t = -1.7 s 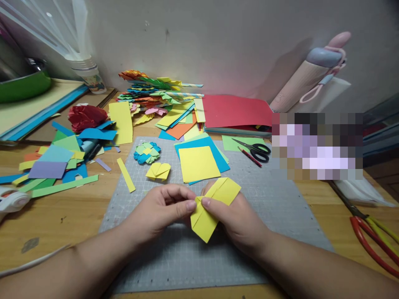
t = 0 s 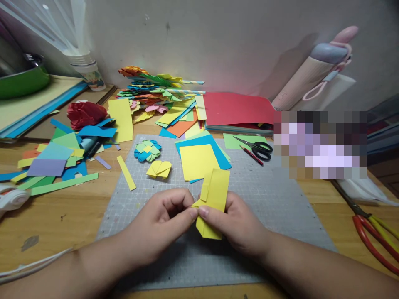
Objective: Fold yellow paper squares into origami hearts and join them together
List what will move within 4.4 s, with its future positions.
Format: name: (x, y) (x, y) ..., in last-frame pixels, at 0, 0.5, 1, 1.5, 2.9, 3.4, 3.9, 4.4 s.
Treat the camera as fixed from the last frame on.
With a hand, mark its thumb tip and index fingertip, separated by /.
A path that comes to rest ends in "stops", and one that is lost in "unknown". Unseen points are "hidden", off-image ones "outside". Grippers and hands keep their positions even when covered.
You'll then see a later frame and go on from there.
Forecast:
partly folded yellow origami paper: (213, 203) (212, 206) (210, 209) (214, 216) (215, 217) (216, 218) (217, 216) (214, 217)
left hand: (200, 208)/(188, 223) (197, 209)/(185, 224) (192, 217)/(183, 225) (193, 221)/(182, 234) (202, 220)/(187, 228) (200, 218)/(187, 231) (202, 214)/(191, 230) (201, 215)/(184, 231)
right hand: (197, 210)/(199, 218) (194, 215)/(203, 226) (194, 220)/(203, 225) (195, 225)/(201, 231) (201, 223)/(199, 234) (203, 222)/(195, 236) (203, 221)/(196, 230) (202, 222)/(198, 227)

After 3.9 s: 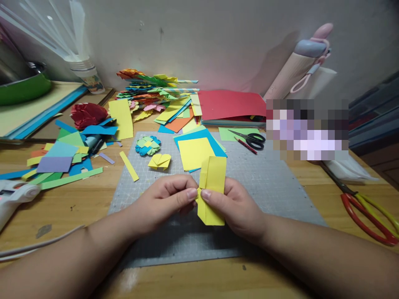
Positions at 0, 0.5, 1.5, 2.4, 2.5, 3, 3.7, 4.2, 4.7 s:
partly folded yellow origami paper: (213, 191) (210, 192) (209, 193) (196, 195) (197, 194) (196, 191) stops
left hand: (199, 190)/(191, 206) (199, 191)/(184, 206) (197, 197)/(182, 209) (191, 182)/(189, 188) (193, 181)/(193, 185) (199, 183)/(198, 183) (196, 178)/(195, 182) (196, 180)/(193, 188) (195, 179)/(190, 186)
right hand: (200, 193)/(195, 205) (199, 195)/(197, 202) (204, 188)/(199, 194) (199, 183)/(201, 182) (199, 181)/(202, 183) (200, 176)/(203, 183) (200, 181)/(205, 191) (198, 188)/(203, 197) (198, 181)/(203, 188)

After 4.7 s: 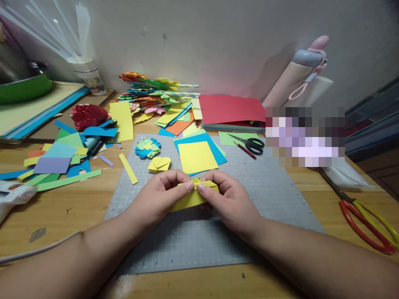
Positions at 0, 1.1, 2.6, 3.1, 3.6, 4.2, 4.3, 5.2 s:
partly folded yellow origami paper: (194, 196) (205, 194) (205, 195) (205, 193) (208, 193) (207, 197) stops
left hand: (196, 184)/(190, 191) (199, 189)/(187, 197) (199, 190)/(189, 203) (196, 187)/(189, 190) (194, 182)/(189, 190) (194, 189)/(190, 194) (195, 192)/(189, 197) (194, 191)/(185, 205)
right hand: (198, 186)/(203, 192) (197, 184)/(195, 183) (196, 192)/(193, 193) (193, 191)/(193, 194) (195, 189)/(195, 192) (194, 194)/(191, 197) (194, 194)/(192, 199) (196, 195)/(196, 201)

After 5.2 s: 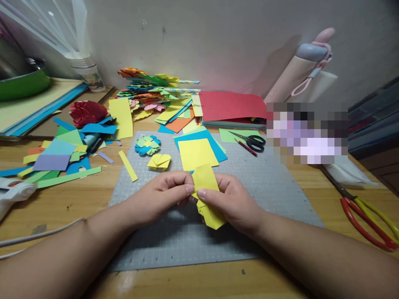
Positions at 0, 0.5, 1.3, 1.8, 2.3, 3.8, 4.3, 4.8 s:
partly folded yellow origami paper: (208, 196) (208, 212) (206, 204) (205, 202) (206, 204) (203, 208) (202, 211) (218, 198)
left hand: (193, 188)/(184, 202) (196, 198)/(180, 207) (190, 198)/(182, 206) (194, 187)/(184, 202) (196, 188)/(187, 201) (196, 189)/(182, 203) (196, 193)/(180, 205) (193, 185)/(195, 183)
right hand: (196, 192)/(195, 198) (192, 204)/(195, 208) (192, 199)/(197, 202) (195, 190)/(194, 200) (197, 190)/(190, 200) (196, 195)/(195, 202) (194, 199)/(193, 204) (199, 182)/(208, 207)

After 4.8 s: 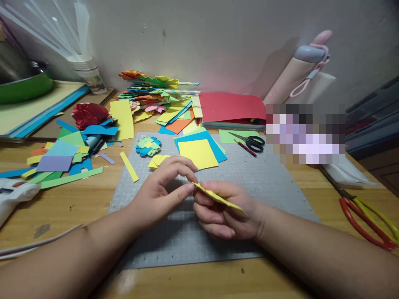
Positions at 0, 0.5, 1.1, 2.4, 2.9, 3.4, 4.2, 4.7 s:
partly folded yellow origami paper: (217, 198) (194, 183) (195, 179) (209, 193) (209, 194) (213, 188) (206, 193) (207, 195)
left hand: (193, 185)/(195, 183) (186, 176)/(184, 179) (184, 175)/(183, 176) (197, 184)/(193, 188) (199, 187)/(194, 190) (199, 192)/(202, 190) (196, 182)/(194, 188) (197, 186)/(192, 192)
right hand: (199, 183)/(208, 206) (201, 176)/(202, 173) (199, 178)/(203, 172) (198, 187)/(194, 187) (195, 191)/(191, 190) (201, 187)/(204, 185) (199, 185)/(192, 180) (199, 191)/(196, 184)

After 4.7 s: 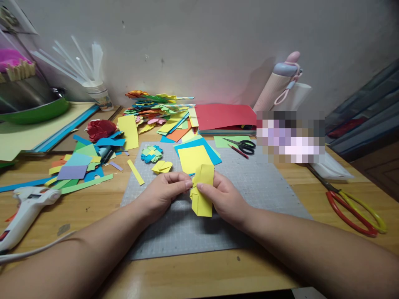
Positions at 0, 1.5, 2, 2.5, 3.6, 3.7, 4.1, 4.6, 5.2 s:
partly folded yellow origami paper: (203, 190) (201, 199) (202, 200) (210, 190) (192, 183) (192, 185) (194, 179) (197, 188) (198, 180)
left hand: (194, 183)/(190, 189) (194, 186)/(183, 199) (195, 187)/(184, 199) (187, 182)/(188, 169) (188, 174)/(186, 182) (191, 178)/(188, 185) (184, 180)/(179, 174) (186, 188)/(191, 181) (188, 188)/(197, 186)
right hand: (195, 186)/(194, 182) (193, 193)/(190, 193) (191, 193)/(190, 194) (198, 184)/(206, 197) (196, 179)/(198, 179) (194, 180)/(197, 180) (199, 180)/(202, 179) (196, 191)/(198, 189) (205, 167)/(195, 185)

